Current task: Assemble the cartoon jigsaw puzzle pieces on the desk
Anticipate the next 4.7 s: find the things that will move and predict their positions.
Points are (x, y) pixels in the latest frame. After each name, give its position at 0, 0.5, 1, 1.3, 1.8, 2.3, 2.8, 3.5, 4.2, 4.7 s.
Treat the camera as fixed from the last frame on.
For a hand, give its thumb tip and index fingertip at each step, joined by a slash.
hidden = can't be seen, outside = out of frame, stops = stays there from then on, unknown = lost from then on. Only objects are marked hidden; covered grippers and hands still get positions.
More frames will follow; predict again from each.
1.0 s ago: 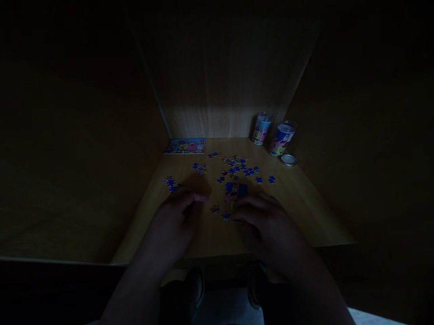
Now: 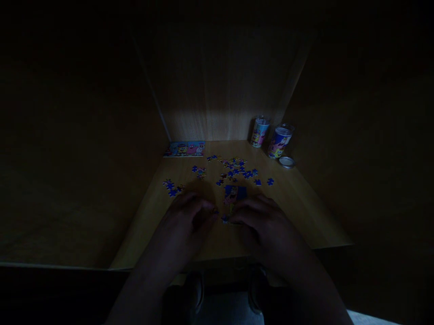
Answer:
small dark multicolored puzzle piece: (215, 212) (212, 207) hidden hidden hidden (217, 199) (217, 199) hidden hidden hidden
small blue puzzle piece: (220, 182) (220, 182) (220, 182) (221, 182) (216, 182) (211, 182) (206, 183) hidden hidden hidden
left hand: (212, 214)/(214, 215) (209, 209)/(211, 210) (207, 205)/(207, 199) (218, 208)/(226, 188) (210, 204)/(215, 187) (213, 205)/(220, 201) (216, 207)/(220, 212) (218, 211)/(218, 190) (218, 206)/(218, 188) (217, 206)/(217, 188)
right hand: (244, 224)/(230, 227) (244, 222)/(225, 216) (243, 207)/(236, 200) (235, 211)/(232, 196) (221, 212)/(219, 197) (245, 210)/(237, 205) (240, 211)/(233, 207) (238, 213)/(230, 209) stops

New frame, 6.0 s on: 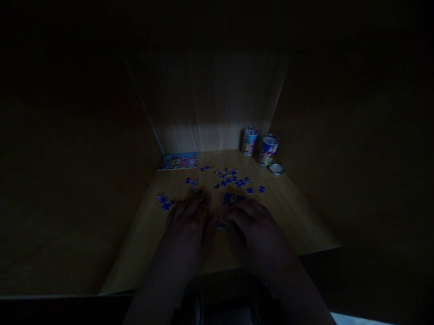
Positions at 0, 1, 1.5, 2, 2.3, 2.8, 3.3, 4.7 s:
right hand: (232, 225)/(222, 220) (231, 225)/(223, 221) (231, 224)/(223, 221) (234, 201)/(226, 198) (224, 177)/(215, 179) (234, 170)/(224, 169) (237, 167)/(236, 170) (237, 174)/(226, 179)

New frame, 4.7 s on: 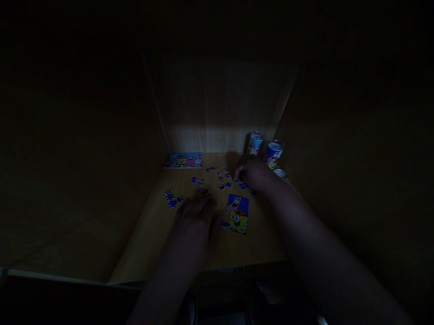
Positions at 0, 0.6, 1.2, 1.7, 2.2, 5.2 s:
left hand: (216, 217)/(219, 205) (261, 265)/(270, 257) unknown
right hand: (241, 176)/(230, 180) (250, 162)/(241, 164) (269, 208)/(262, 201) (258, 212)/(252, 205) (253, 214)/(244, 209) (251, 213)/(243, 211)

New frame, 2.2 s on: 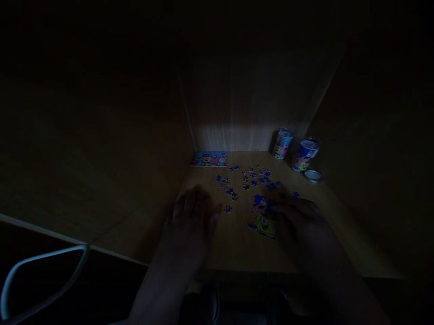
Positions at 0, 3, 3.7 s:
right hand: (281, 216)/(271, 210) (279, 216)/(269, 212) (284, 215)/(279, 213)

